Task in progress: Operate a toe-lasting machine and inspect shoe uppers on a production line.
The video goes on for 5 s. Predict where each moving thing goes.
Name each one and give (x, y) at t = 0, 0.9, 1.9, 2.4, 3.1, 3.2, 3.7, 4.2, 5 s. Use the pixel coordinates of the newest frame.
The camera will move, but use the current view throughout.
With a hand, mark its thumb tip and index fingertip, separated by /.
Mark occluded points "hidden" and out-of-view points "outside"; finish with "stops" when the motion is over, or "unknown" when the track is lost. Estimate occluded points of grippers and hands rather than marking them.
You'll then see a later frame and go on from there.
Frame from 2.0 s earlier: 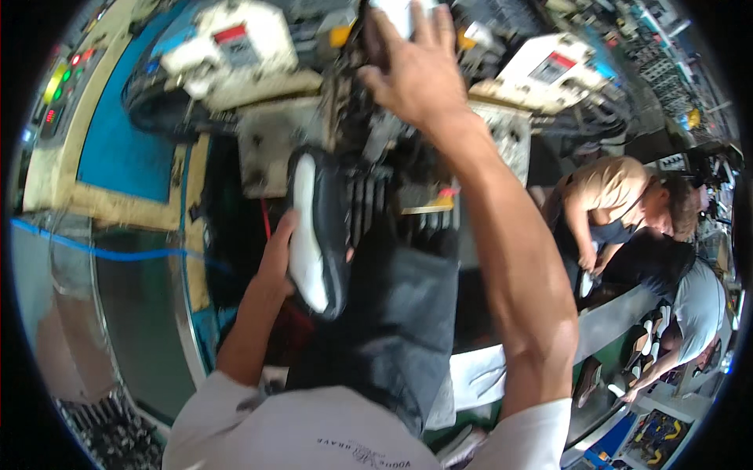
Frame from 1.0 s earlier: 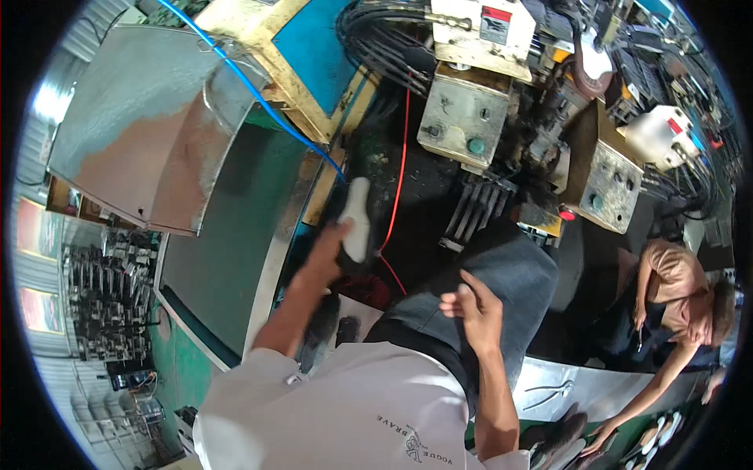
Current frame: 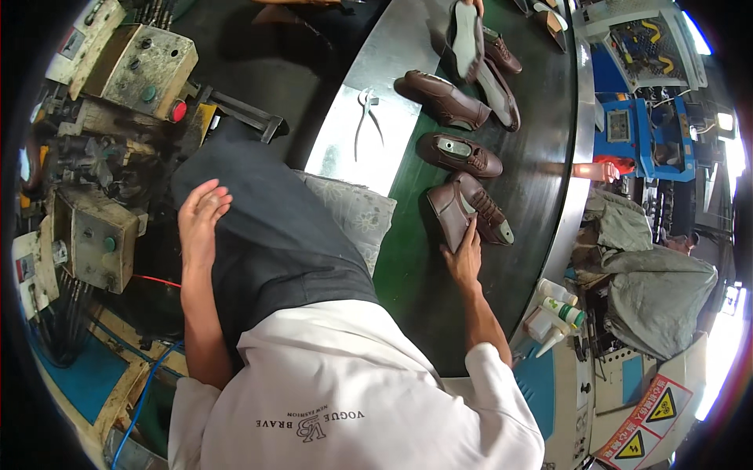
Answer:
brown leather shoe with white insole: (452, 215) (216, 246) (226, 236) (256, 219) (246, 220) (248, 221) (245, 206) (243, 200) (144, 134)
left hand: (215, 195)/(219, 182) (186, 215)/(183, 181) (211, 199)/(204, 173) (223, 189)/(225, 170) (218, 187)/(220, 167) (225, 186)/(220, 169) (257, 234)/(243, 209) (203, 172)/(203, 163) (52, 169)/(66, 152)
right hand: (446, 251)/(478, 222) (248, 258)/(242, 192) (218, 216)/(200, 161) (230, 183)/(230, 155) (235, 181)/(233, 157) (233, 181)/(231, 159) (301, 267)/(252, 228) (294, 254)/(254, 236) (202, 202)/(169, 167)

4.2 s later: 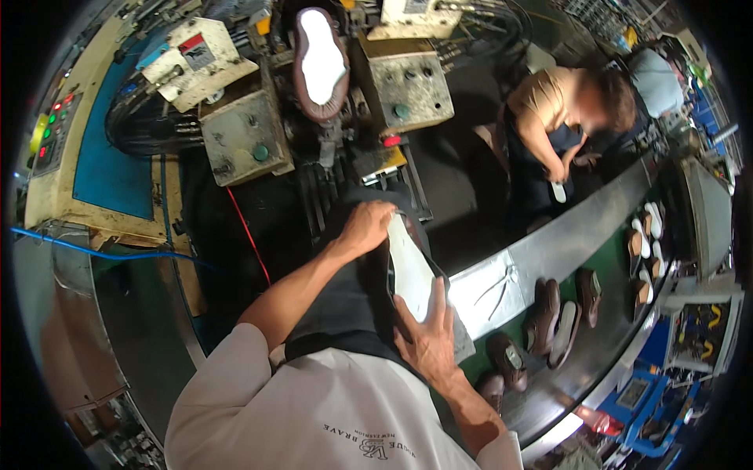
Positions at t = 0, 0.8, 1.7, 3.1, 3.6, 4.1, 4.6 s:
brown leather shoe with white insole: (320, 63) (322, 68) (245, 261) (291, 208) (303, 187) (368, 277) (380, 273)
brown leather shoe with white insole: (412, 270) (429, 171) (319, 43) outside (303, 20) stops
left hand: (389, 214)/(393, 207) (303, 51)/(315, 56) (216, 274)/(252, 259) (269, 204)/(291, 200) (295, 210)/(284, 175) (380, 278)/(390, 239) (401, 246)/(396, 236)
right hand: (403, 332)/(397, 299) (409, 253)/(416, 210) (309, 112)/(305, 72) (282, 31)/(289, 9) (310, 242)/(329, 197) (417, 257)/(411, 235) (481, 290)/(497, 297)

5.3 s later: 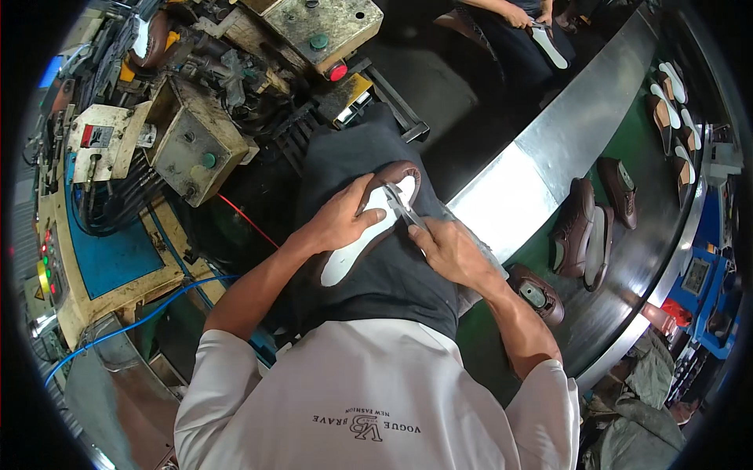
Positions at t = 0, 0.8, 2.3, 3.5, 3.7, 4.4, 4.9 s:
brown leather shoe with white insole: (369, 223) (367, 234) (345, 244) (315, 250) (321, 259) (299, 263) (237, 295)
metal lasting pliers: (406, 209) (425, 218) (406, 186) (364, 258) (426, 196) (379, 205) (435, 163)
left hand: (381, 211)/(369, 177) (380, 205)/(381, 192) (369, 226)/(368, 198) (329, 243)/(326, 214) (348, 263)/(340, 221) (340, 270)/(339, 222) (283, 300)/(275, 262)
right hand: (413, 230)/(425, 243) (434, 237)/(445, 241) (406, 187)/(408, 220) (384, 277)/(394, 263) (405, 211)/(413, 203) (403, 229)/(410, 217) (432, 197)/(436, 190)

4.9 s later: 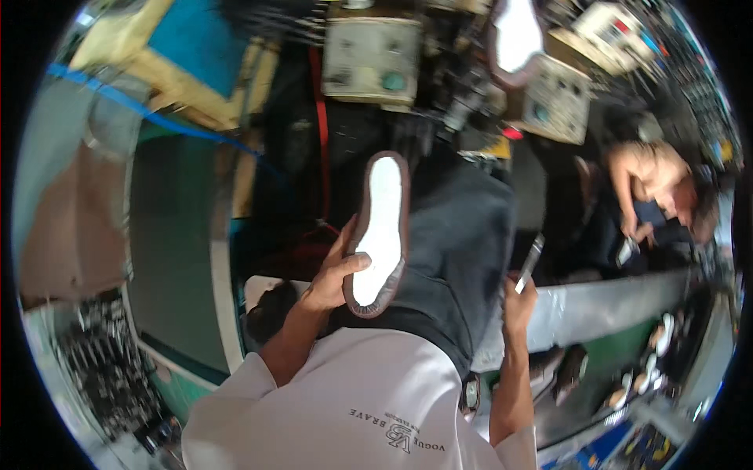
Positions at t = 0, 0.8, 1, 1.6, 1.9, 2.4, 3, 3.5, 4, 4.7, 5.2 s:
brown leather shoe with white insole: (379, 233) (159, 152) (159, 152) (159, 152) (159, 152) (159, 152) (159, 152) (159, 152) (159, 152) hidden hidden
brown leather shoe with white insole: (448, 416) (448, 416) (448, 416) (442, 412) (501, 386) (548, 365) (501, 290) (507, 292) (511, 290) (505, 286) (506, 293)
metal lasting pliers: (529, 263) (528, 305) (527, 313) stops
left hand: (365, 259)/(366, 216) (337, 149)/(339, 137) (438, 174)/(449, 161) (466, 223)/(483, 217) (451, 233)/(466, 228) (542, 332)/(540, 323) (511, 244)/(515, 217) (530, 238)/(529, 226) (517, 243)/(518, 223) (504, 239)/(509, 221) (504, 252)/(506, 225)
right hand: (506, 280)/(509, 277) (519, 355)/(529, 358) (459, 430)/(465, 434) (380, 395)/(396, 401) (455, 372)/(463, 383) (502, 376)/(540, 370) (480, 289)/(503, 272) (532, 256)/(536, 248) (514, 255)/(527, 241) (515, 257)/(518, 239) (504, 265)/(516, 254)

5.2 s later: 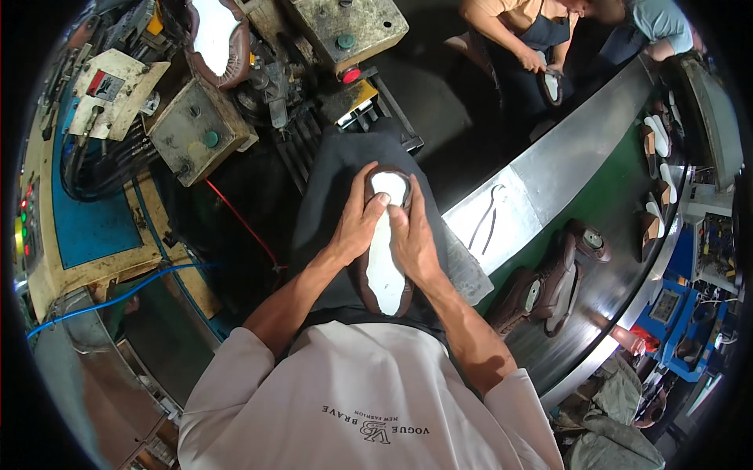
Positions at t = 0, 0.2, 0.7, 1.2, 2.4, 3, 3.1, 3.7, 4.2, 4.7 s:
brown leather shoe with white insole: (216, 38) (216, 38) (216, 38) (173, 91) (251, 205) (263, 206) (262, 203) (246, 152) (247, 168) (315, 210)
brown leather shoe with white insole: (386, 242) (372, 231) (384, 156) (202, 4) (198, 17) (179, 4) (177, 3) outside outside outside
left hand: (383, 193)/(376, 165) (352, 177)/(349, 161) (202, 76)/(214, 71) (141, 120)/(186, 83) (225, 214)/(247, 193) (239, 210)/(258, 193) (238, 207)/(257, 190) (220, 183)/(243, 149) (227, 204)/(239, 158) (301, 269)/(282, 214)
right hand: (396, 204)/(412, 180) (377, 261)/(389, 209) (399, 235)/(380, 181) (254, 62)/(210, 31) (231, 75)/(202, 42) (207, 46)/(187, 19) (202, 40)/(183, 14) (182, 12)/outside (283, 155)/(274, 160) (359, 251)/(353, 182)

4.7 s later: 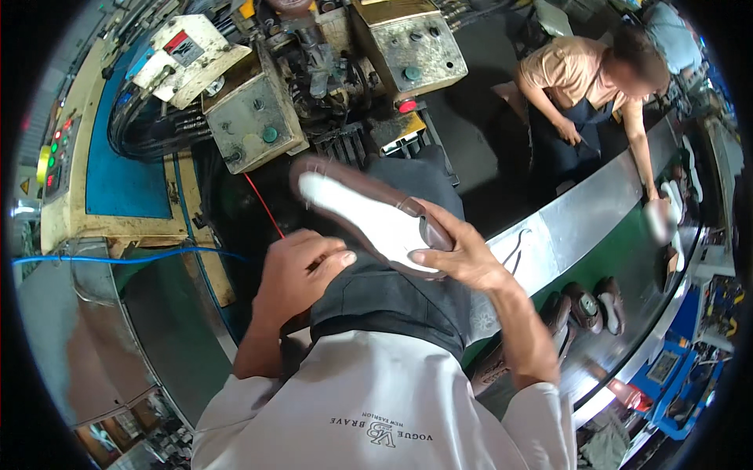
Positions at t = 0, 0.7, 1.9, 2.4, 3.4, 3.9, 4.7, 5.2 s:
brown leather shoe with white insole: (374, 219) (413, 247) (415, 256) (414, 258) (412, 263) (409, 267) (408, 268) (411, 262)
metal lasting pliers: (514, 253) (513, 253) (455, 253) (463, 259) (479, 251) (450, 251) (525, 232) (481, 232)
left hand: (351, 269)/(344, 216) (430, 215)/(410, 211) (432, 254)/(424, 215) (429, 233)/(426, 224) (435, 253)/(429, 235) (428, 265)/(424, 243) (410, 275)/(411, 245) (417, 271)/(429, 236)
right hand: (410, 261)/(412, 201) (495, 263)/(510, 263) (454, 275)/(463, 283) (461, 271)/(462, 286) (468, 263)/(471, 272) (445, 269)/(451, 278) (478, 245)/(485, 242) (482, 250)/(486, 237)

